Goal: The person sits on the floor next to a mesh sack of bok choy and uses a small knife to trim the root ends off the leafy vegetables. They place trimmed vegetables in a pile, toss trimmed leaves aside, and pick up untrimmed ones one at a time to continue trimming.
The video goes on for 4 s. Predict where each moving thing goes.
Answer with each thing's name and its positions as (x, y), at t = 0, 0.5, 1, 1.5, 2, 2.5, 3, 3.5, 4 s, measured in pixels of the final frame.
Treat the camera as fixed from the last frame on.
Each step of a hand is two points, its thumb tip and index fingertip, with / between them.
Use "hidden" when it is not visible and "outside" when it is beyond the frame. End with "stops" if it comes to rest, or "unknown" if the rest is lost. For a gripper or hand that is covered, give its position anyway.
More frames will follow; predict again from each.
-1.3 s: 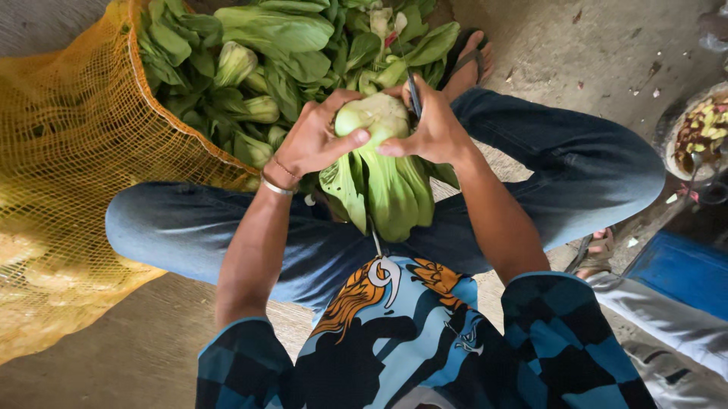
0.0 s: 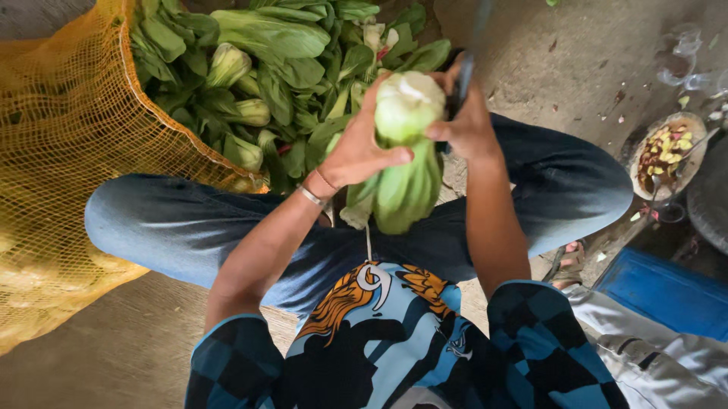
small black-handled knife: (466, 66) (428, 100) (388, 126) (383, 150) (459, 61) (373, 125) (395, 59) outside (286, 16)
bok choy head with pale base: (406, 136) (359, 124) (354, 122) (355, 132) (361, 147) (349, 160) (397, 16) hidden hidden
left hand: (408, 151)/(385, 72) (379, 145)/(342, 68) (375, 149)/(338, 68) (374, 167)/(343, 88) (375, 187)/(346, 102) (332, 102)/(357, 115) (320, 77)/(323, 85) (367, 130)/(347, 106) (369, 135)/(354, 111)
right hand: (431, 131)/(447, 93) (415, 117)/(432, 101) (405, 139)/(426, 122) (405, 161)/(427, 143) (473, 81)/(481, 81) (367, 138)/(355, 145) outside outside (265, 28)/outside

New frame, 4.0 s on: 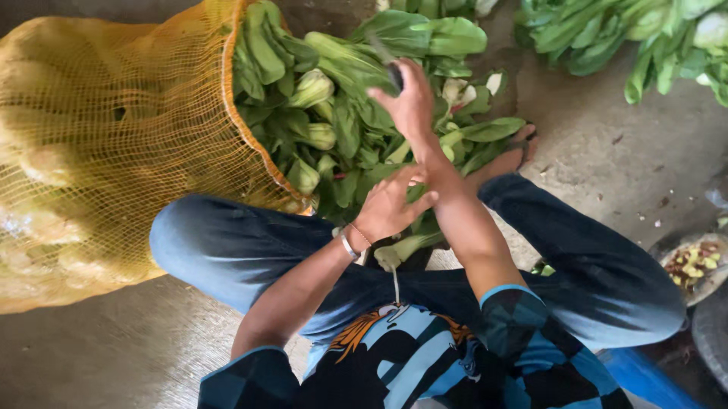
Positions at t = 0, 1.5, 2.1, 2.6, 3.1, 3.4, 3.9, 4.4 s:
small black-handled knife: (390, 68) (516, 228) (471, 244) (507, 241) (440, 233) (449, 241) (441, 237) (432, 243)
large bok choy head with long leaves: (353, 66) (396, 155) (371, 133) (377, 170) (404, 156) (412, 179) (410, 184) (415, 202)
left hand: (433, 198)/(423, 168) (420, 220)/(392, 144) (384, 174)/(381, 178) (394, 227)/(353, 143) (418, 208)/(388, 133) (415, 229)/(407, 150) (411, 236)/(408, 157) (415, 251)/(416, 174)
right hand: (366, 73)/(396, 40) (496, 233)/(518, 203) (465, 262)/(476, 221) (499, 251)/(507, 211) (450, 244)/(472, 225) (461, 256)/(480, 237) (456, 250)/(474, 238) (448, 256)/(466, 245)

